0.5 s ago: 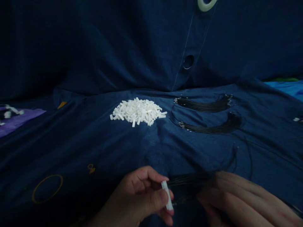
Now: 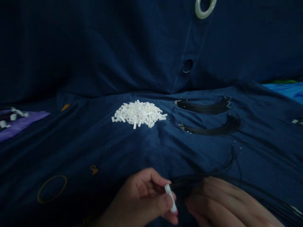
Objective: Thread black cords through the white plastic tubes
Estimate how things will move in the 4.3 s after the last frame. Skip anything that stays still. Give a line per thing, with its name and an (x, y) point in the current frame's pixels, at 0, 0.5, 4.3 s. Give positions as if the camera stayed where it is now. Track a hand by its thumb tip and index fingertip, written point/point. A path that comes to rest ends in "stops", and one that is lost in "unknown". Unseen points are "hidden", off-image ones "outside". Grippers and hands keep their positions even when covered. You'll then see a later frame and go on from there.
small bunch of black cords: (220, 179) (231, 186) (225, 175)
left hand: (179, 197)/(170, 190) (178, 186)/(168, 174) (177, 195)/(169, 189)

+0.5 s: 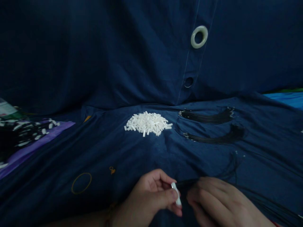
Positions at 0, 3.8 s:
small bunch of black cords: (223, 181) (219, 173)
left hand: (181, 180)/(174, 174) (181, 189)/(175, 186)
right hand: (204, 198)/(190, 203) (195, 196)/(184, 200)

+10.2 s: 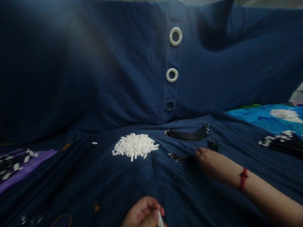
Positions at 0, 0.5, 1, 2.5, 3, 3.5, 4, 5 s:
white plastic tube: hidden (157, 213) (155, 211) (160, 223) (158, 218) (156, 214) (155, 214) (158, 218)
black cord: hidden (201, 175) (192, 186) (192, 196) (194, 193) (196, 191) (194, 196) hidden
black cord: hidden hidden hidden hidden hidden hidden (197, 159) (191, 197)
right hand: (197, 159)/(196, 161) (175, 181)/(172, 188) (169, 199)/(169, 209) unknown

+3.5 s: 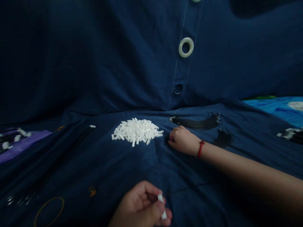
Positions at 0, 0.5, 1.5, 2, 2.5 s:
white plastic tube: (162, 206) (162, 207) (164, 211) (164, 212) (165, 215)
black cord: (215, 183) (216, 190) hidden hidden hidden
black cord: hidden (256, 140) (209, 191) stops
left hand: (169, 199)/(160, 197) (168, 199)/(162, 196) (170, 205)/(163, 202) (170, 204)/(164, 204) (173, 208)/(165, 206)
right hand: (166, 140)/(171, 140) (213, 143)/(211, 148) (188, 201)/(181, 207) (189, 204)/(181, 208) (191, 203)/(181, 207)

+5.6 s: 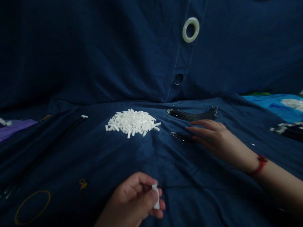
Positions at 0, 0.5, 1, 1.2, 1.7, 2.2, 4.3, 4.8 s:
white plastic tube: (156, 197) (157, 197) (158, 198) (158, 197) (159, 198) (161, 204) (164, 212) (161, 205)
black cord: hidden hidden hidden (210, 138) (222, 132) (208, 179) (209, 185) (211, 185)

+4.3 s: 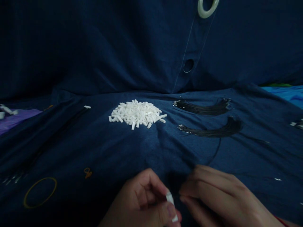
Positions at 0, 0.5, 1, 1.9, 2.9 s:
white plastic tube: (172, 207) (169, 200) (168, 196) (167, 197) (169, 192)
black cord: hidden hidden (215, 131) (231, 149) (230, 193)
left hand: (179, 206)/(167, 200) (178, 196)/(165, 194) (176, 193)/(164, 186) (180, 201)/(168, 192) (173, 196)/(168, 181)

